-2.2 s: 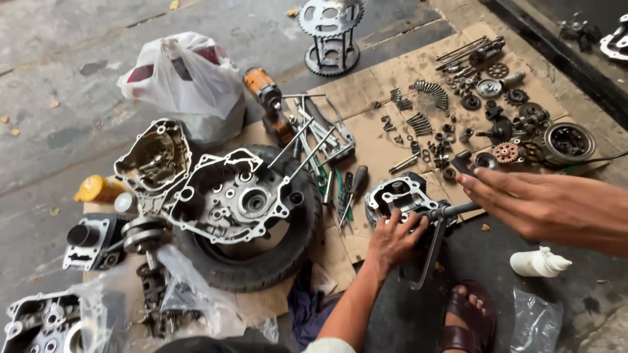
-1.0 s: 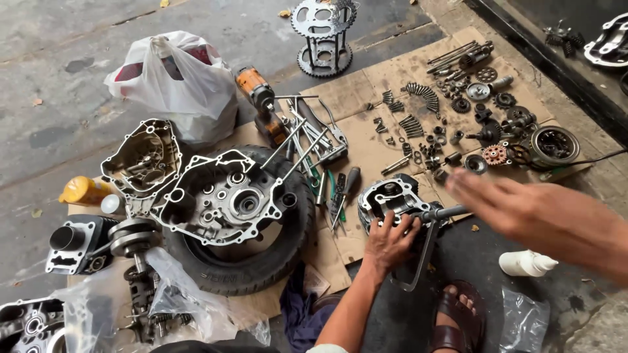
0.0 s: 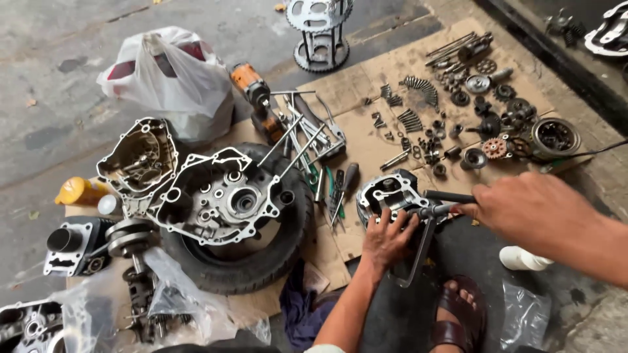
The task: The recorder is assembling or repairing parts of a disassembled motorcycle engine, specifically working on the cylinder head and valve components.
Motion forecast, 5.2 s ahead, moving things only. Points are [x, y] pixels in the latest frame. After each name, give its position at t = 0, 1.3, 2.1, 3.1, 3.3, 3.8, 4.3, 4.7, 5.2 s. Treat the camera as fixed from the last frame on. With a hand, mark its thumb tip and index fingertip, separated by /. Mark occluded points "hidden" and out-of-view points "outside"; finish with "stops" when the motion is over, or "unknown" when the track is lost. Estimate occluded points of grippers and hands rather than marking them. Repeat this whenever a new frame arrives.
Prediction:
valve spring compressor with T-handle: [436, 211] [432, 208] [430, 212] [437, 210] [436, 206] [442, 199] [453, 207] stops
cylinder head: [391, 201] [391, 202] [395, 210] [399, 208] [396, 203] [403, 199] [411, 204] [400, 200] [400, 202]
left hand: [412, 243]/[416, 214] [404, 229]/[409, 219] [380, 248]/[417, 215] [392, 213]/[392, 206] [385, 216]/[392, 208] [385, 219]/[400, 213] [392, 221]/[396, 215] [415, 254]/[422, 215] [416, 230]/[425, 207]
right hand: [466, 215]/[508, 213] [499, 194]/[478, 169] [498, 195]/[476, 176] [495, 202]/[480, 177] [496, 198]/[491, 179] [463, 199]/[500, 217] [488, 198]/[526, 212] [485, 192]/[526, 204] [487, 191]/[523, 202]

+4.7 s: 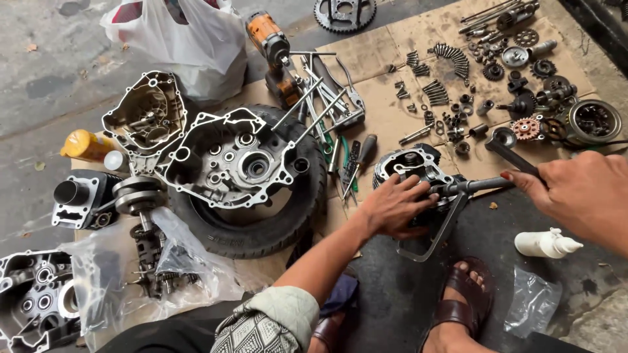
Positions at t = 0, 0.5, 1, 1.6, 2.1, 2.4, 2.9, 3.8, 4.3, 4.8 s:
left hand: [421, 236]/[434, 197] [425, 212]/[437, 188] [423, 207]/[435, 193] [428, 219]/[436, 191] [424, 220]/[437, 190] [425, 224]/[437, 191] [428, 220]/[434, 195] [436, 201]/[434, 191] [436, 203]/[428, 195] [430, 209]/[441, 184]
right hand: [506, 177]/[550, 193] [508, 176]/[546, 191] [502, 190]/[538, 188] [530, 192]/[493, 177] [545, 177]/[503, 168] [535, 167]/[489, 160] [516, 193]/[505, 154] [511, 189]/[502, 154] [527, 177]/[518, 144] [520, 176]/[513, 146]

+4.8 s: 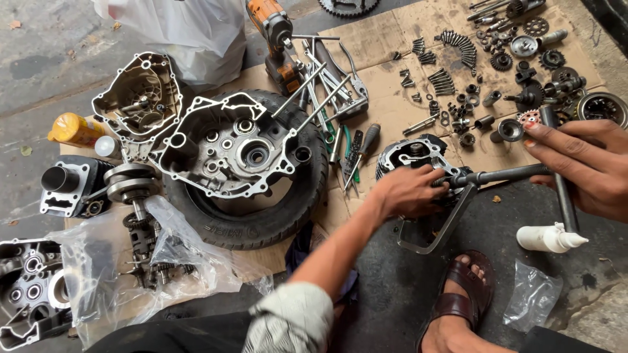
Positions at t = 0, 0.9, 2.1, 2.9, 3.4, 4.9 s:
valve spring compressor with T-handle: [475, 178] [482, 184] [503, 191] [492, 183] [481, 176] [506, 171]
cylinder head: [415, 170] [419, 187] [423, 172] [422, 167] [420, 166] [427, 175]
left hand: [434, 203]/[447, 178] [437, 181]/[429, 166] [398, 166]/[416, 147] [424, 202]/[433, 184] [437, 209]/[432, 171] [461, 215]/[443, 182]
right hand: [538, 173]/[533, 139] [533, 185]/[523, 152] [549, 177]/[523, 152] [546, 173]/[513, 149] [536, 176]/[520, 142] [556, 153]/[513, 123]

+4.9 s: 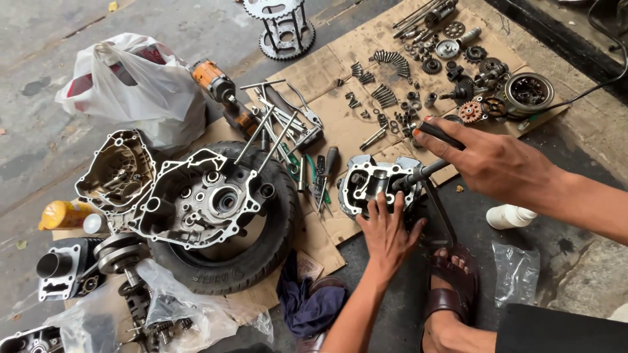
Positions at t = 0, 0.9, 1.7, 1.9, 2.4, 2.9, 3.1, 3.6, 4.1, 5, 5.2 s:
valve spring compressor with T-handle: [425, 174] [436, 179] [431, 188] [430, 181] [434, 181] [433, 186] [429, 180] [429, 183] [426, 173] stops
cylinder head: [379, 188] [385, 192] [381, 199] [381, 193] [386, 192] [387, 192] [387, 184] [381, 179] [378, 175] [378, 182] [376, 183]
left hand: [419, 218]/[393, 192] [385, 187]/[382, 176] [388, 197]/[381, 193] [389, 200]/[381, 199] [393, 199]/[383, 197] [391, 195]/[386, 192] [389, 192]/[382, 188] [394, 231]/[396, 207] [401, 215]/[401, 201] [405, 222]/[393, 180] [402, 220]/[390, 181]
right hand: [462, 148]/[414, 133] [473, 153]/[415, 136] [480, 153]/[429, 165] [483, 157]/[431, 162] [487, 167]/[433, 173] [486, 168]/[448, 174] [483, 163]/[451, 161] [494, 169]/[451, 174] [482, 167]/[454, 151] [497, 138]/[465, 97] [450, 139]/[468, 106]

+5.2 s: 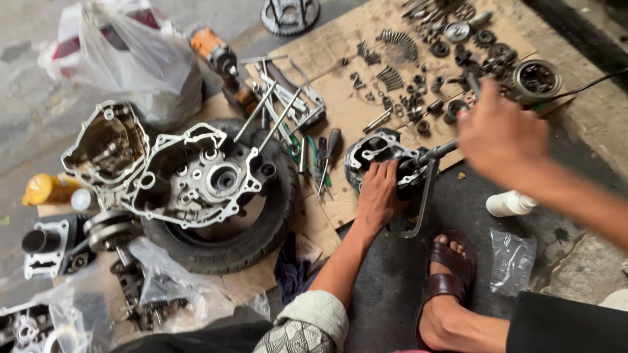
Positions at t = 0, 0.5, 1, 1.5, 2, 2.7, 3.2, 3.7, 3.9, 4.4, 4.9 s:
left hand: [406, 202]/[397, 160] [407, 202]/[394, 157] [406, 201]/[400, 161] [406, 195]/[413, 162] [404, 195]/[410, 163] [402, 192]/[410, 163] [403, 184]/[415, 160] [399, 183]/[413, 162] [396, 190]/[413, 164] [396, 186]/[413, 164] [393, 182]/[407, 163]
right hand: [468, 114]/[489, 80] [450, 106]/[473, 109] [441, 108]/[472, 111] [438, 108]/[466, 110] [448, 102]/[466, 112] [503, 118]/[462, 110] [507, 125]/[470, 109] [494, 139]/[468, 106] [486, 153]/[461, 118] [480, 154]/[477, 105] [455, 144]/[514, 149]

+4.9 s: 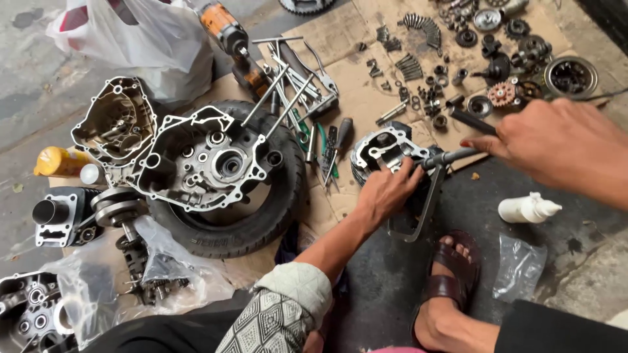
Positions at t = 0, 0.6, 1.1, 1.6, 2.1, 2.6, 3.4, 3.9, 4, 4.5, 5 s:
valve spring compressor with T-handle: [446, 159] [441, 160] [442, 158] [437, 159] [444, 154] [444, 153] [447, 152] [451, 148] [452, 144] [451, 146] [460, 151]
left hand: [402, 182]/[418, 162] [408, 193]/[417, 165] [418, 206]/[418, 163] [414, 200]/[414, 163] [412, 192]/[418, 160] [416, 194]/[420, 160] [418, 190]/[425, 155] [411, 192]/[426, 154] [411, 198]/[427, 154] [413, 196]/[424, 151] [413, 202]/[424, 151]
right hand: [470, 150]/[535, 158] [467, 150]/[527, 160] [474, 151]/[519, 153] [508, 143]/[469, 131] [510, 143]/[512, 108] [504, 148]/[517, 104] [506, 142]/[517, 102] [511, 131]/[524, 94] [517, 127]/[524, 92] [534, 104]/[509, 84] [525, 98]/[519, 91]

